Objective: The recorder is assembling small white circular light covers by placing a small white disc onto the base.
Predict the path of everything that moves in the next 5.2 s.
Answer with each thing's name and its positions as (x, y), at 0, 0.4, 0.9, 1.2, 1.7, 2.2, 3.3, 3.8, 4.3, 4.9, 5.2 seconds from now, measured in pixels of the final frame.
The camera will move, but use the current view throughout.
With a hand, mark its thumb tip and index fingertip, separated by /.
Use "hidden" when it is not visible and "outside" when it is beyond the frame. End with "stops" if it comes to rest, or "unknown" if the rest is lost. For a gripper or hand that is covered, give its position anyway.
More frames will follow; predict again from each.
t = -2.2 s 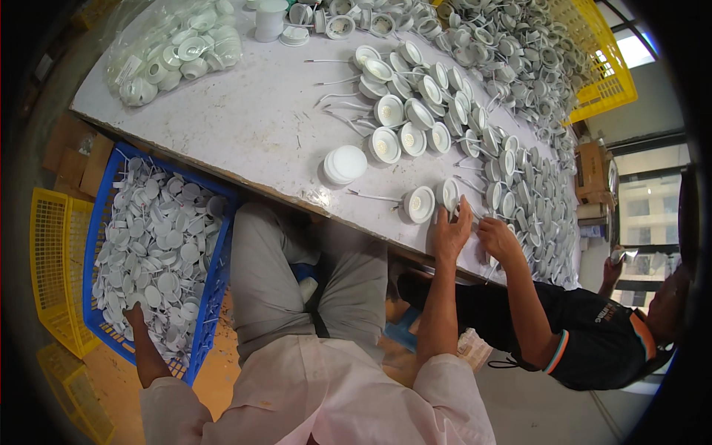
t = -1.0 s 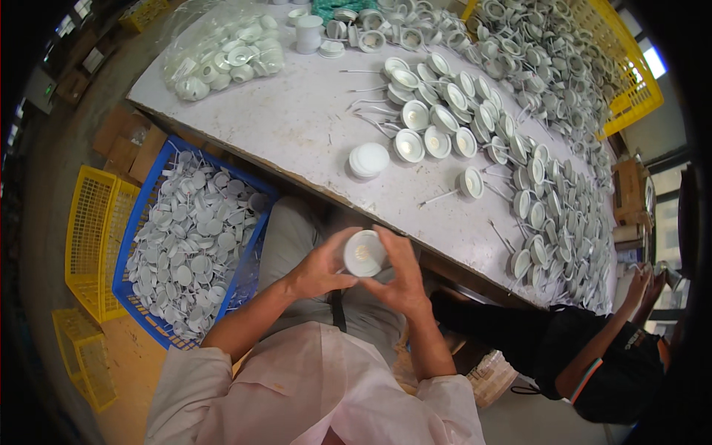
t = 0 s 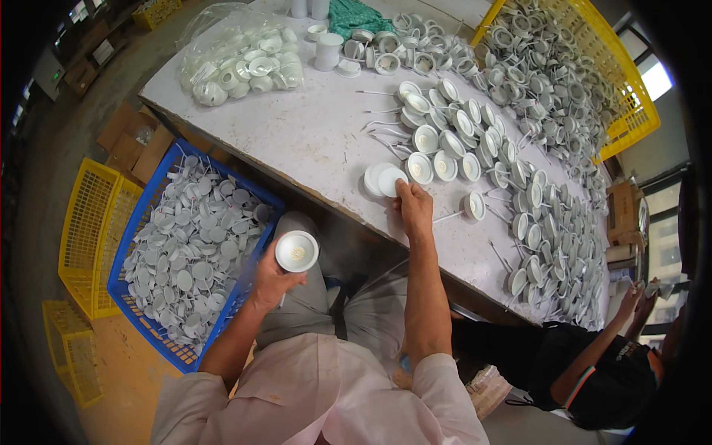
white round light base with wire: (297, 251) (291, 255) (351, 242) (363, 240) (363, 245) (358, 251) hidden hidden hidden hidden hidden
thin white disc: (393, 182) (401, 193) (411, 217) (395, 240) (365, 246) (360, 251) hidden hidden hidden hidden hidden
white round light base with wire: hidden hidden hidden hidden hidden (482, 248) (484, 249) (372, 249) (316, 233) (358, 173) (350, 177)
thin white disc: hidden hidden hidden hidden hidden hidden (387, 177) (387, 177) (387, 177) (388, 182) (399, 187)
left hand: (306, 277)/(294, 238) (299, 278)/(285, 243) (355, 265)/(345, 225) (364, 265)/(359, 220) (364, 255)/(362, 227) (354, 254)/(356, 228) (154, 302)/(145, 299) (354, 274)/(368, 224) (325, 258)/(323, 222) (368, 190)/(363, 165) (358, 197)/(353, 169)
right hand: (400, 181)/(398, 198) (406, 191)/(401, 202) (412, 223)/(408, 222) (404, 251)/(408, 239) (372, 272)/(366, 252) (362, 275)/(360, 259) (471, 250)/(501, 246) (364, 269)/(400, 223) (408, 191)/(409, 193) (400, 183)/(397, 195) (410, 190)/(407, 194)

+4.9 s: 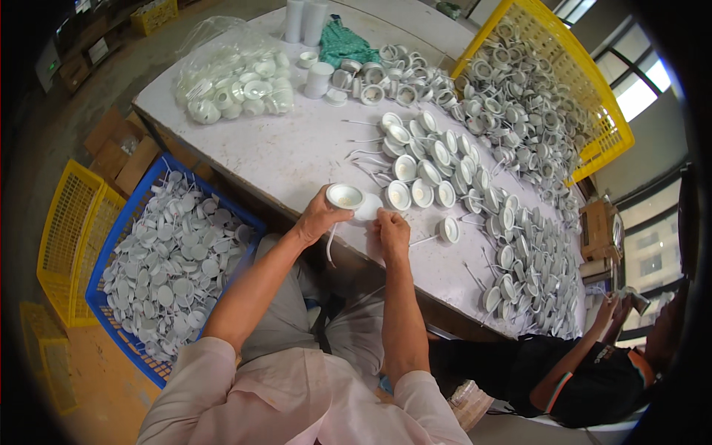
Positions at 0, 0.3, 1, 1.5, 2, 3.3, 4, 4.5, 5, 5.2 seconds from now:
white round light base with wire: (344, 198) (336, 202) (354, 246) (353, 251) (355, 257) (345, 257) (342, 262) (224, 277) hidden hidden
thin white disc: (369, 207) (380, 212) (402, 238) (389, 258) (359, 258) (345, 257) (342, 262) (228, 275) hidden hidden
left hand: (351, 214)/(347, 190) (342, 220)/(337, 194) (354, 266)/(348, 229) (355, 271)/(348, 231) (350, 279)/(349, 236) (345, 270)/(342, 238) (337, 270)/(339, 242) (235, 272)/(231, 265) (176, 357)/(170, 355) (164, 358)/(159, 357)
right hand: (380, 208)/(377, 220) (389, 215)/(386, 218) (407, 242)/(402, 244) (394, 258)/(389, 256) (367, 258)/(365, 252) (353, 259)/(357, 256) (347, 260)/(356, 266) (334, 267)/(334, 270) (322, 275)/(322, 279) (326, 275)/(326, 277)

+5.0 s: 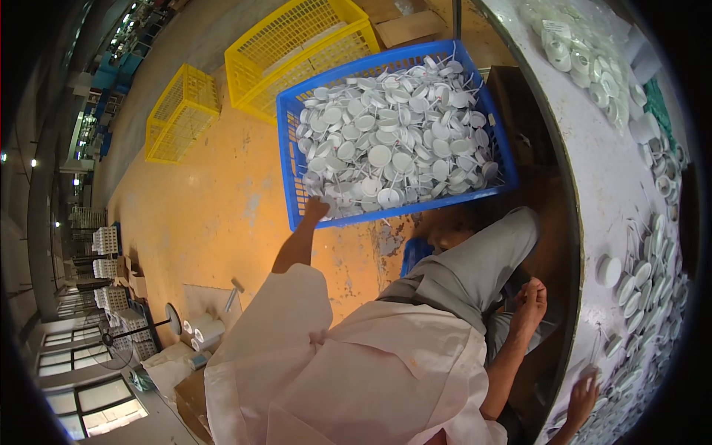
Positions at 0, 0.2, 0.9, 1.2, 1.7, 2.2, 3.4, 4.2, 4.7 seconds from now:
white round light base with wire: (590, 374) (590, 374) (593, 375) (592, 375) (562, 306) (544, 297) (554, 322) (557, 322) (543, 293)
thin white disc: (612, 271) (612, 271) (612, 271) (612, 271) (612, 271) (609, 270) (554, 328) (553, 314) (538, 289)
left hand: (329, 206)/(324, 200) (315, 196)/(309, 191) (466, 214)/(463, 218) (527, 322)/(550, 309) (528, 310)/(551, 272) (514, 303)/(535, 266) (530, 323)/(559, 282) (548, 303)/(563, 285) (528, 292)/(539, 267)
right hand: (536, 282)/(532, 284) (540, 287)/(536, 287) (586, 366)/(595, 382) (577, 362)/(595, 377) (568, 305)/(587, 300) (607, 271)/(602, 283) (548, 336)/(560, 328) (533, 324)/(546, 313) (519, 314)/(528, 301)

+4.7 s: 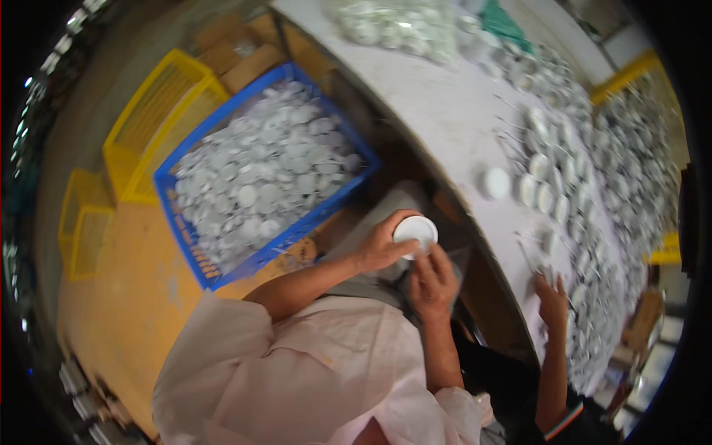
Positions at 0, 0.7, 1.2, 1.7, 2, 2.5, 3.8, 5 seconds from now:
white round light base with wire: (545, 276) (545, 276) (546, 275) (512, 264) (477, 245) (449, 250) (498, 239) (493, 252)
thin white disc: (497, 182) (497, 182) (497, 182) (497, 182) (497, 182) (494, 183) (462, 240) (447, 243)
left hand: (416, 244)/(417, 218) (202, 260)/(203, 258) (339, 218)/(343, 212) (447, 280)/(474, 247) (420, 275)/(437, 236) (408, 275)/(419, 239) (441, 253)/(454, 212) (442, 246)/(451, 225)
right hand: (421, 267)/(419, 251) (447, 254)/(448, 240) (530, 269)/(554, 278) (453, 281)/(491, 249) (439, 273)/(465, 234) (496, 185)/(502, 198) (465, 242)/(464, 237) (446, 243)/(455, 250)

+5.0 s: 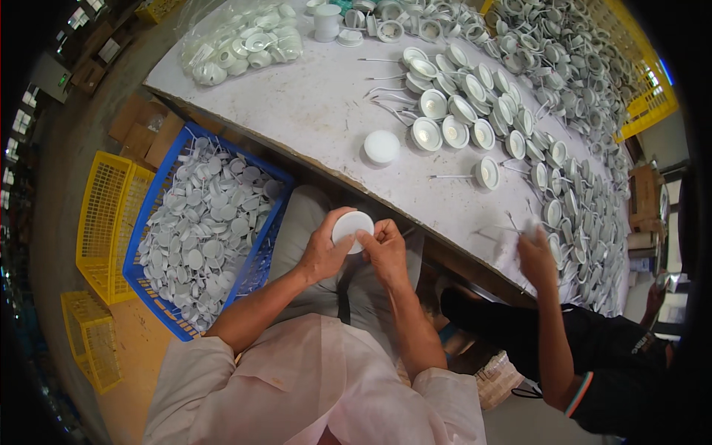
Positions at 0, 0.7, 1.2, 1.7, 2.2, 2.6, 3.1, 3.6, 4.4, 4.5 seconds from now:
white round light base with wire: (353, 231) (255, 224) (203, 292) hidden hidden hidden hidden hidden hidden hidden
thin white disc: (353, 231) (254, 223) (201, 292) hidden hidden hidden hidden hidden hidden hidden
white round light base with wire: hidden (486, 199) (503, 204) (499, 219) (406, 243) (398, 250) (406, 259) (399, 257) (357, 230) (353, 229)
left hand: (350, 237)/(351, 212) (257, 221)/(256, 214) (200, 290)/(197, 290) (214, 269)/(213, 264) (382, 263)/(400, 218) (387, 270)/(395, 229) (398, 283)/(401, 244) (392, 281)/(393, 244) (360, 251)/(349, 209) (358, 249)/(345, 206)
right hand: (358, 231)/(372, 233) (424, 223)/(435, 217) (493, 198)/(522, 200) (486, 219)/(519, 213) (392, 256)/(428, 224) (394, 274)/(421, 232) (477, 231)/(486, 224) (473, 231)/(480, 226) (387, 150)/(407, 157) (391, 146)/(409, 155)

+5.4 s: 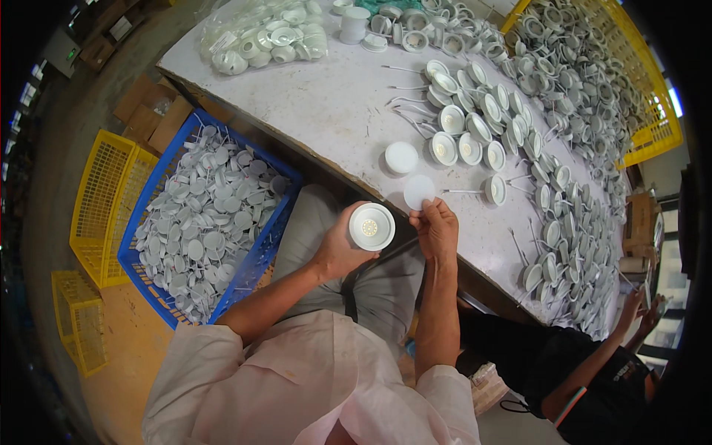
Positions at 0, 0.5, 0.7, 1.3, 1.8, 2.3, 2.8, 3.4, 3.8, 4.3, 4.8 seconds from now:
white round light base with wire: (372, 227) (375, 223) (373, 224) (375, 227) (371, 229) (370, 232) (358, 235) (228, 241) hidden hidden hidden
thin white disc: (419, 192) (403, 230) (395, 230) (378, 229) (372, 229) (371, 233) (360, 236) (227, 242) hidden hidden hidden
white round light base with wire: hidden hidden (504, 221) (504, 221) (504, 221) (504, 221) (504, 221) (507, 224) (511, 242) (396, 224) (372, 235)
left hand: (377, 254)/(367, 205) (381, 250)/(372, 200) (378, 247)/(369, 200) (374, 253)/(371, 205) (368, 235)/(367, 207) (364, 238)/(367, 210) (360, 231)/(359, 216) (224, 240)/(223, 234) (192, 289)/(185, 285) (345, 253)/(355, 201) (372, 254)/(379, 210)
right hand: (426, 199)/(422, 203) (410, 226)/(407, 231) (402, 228)/(399, 232) (383, 230)/(389, 231) (376, 230)/(387, 233) (373, 233)/(385, 243) (366, 238)/(377, 244) (500, 221)/(519, 220) (492, 229)/(521, 227) (396, 246)/(436, 209) (384, 251)/(401, 218)

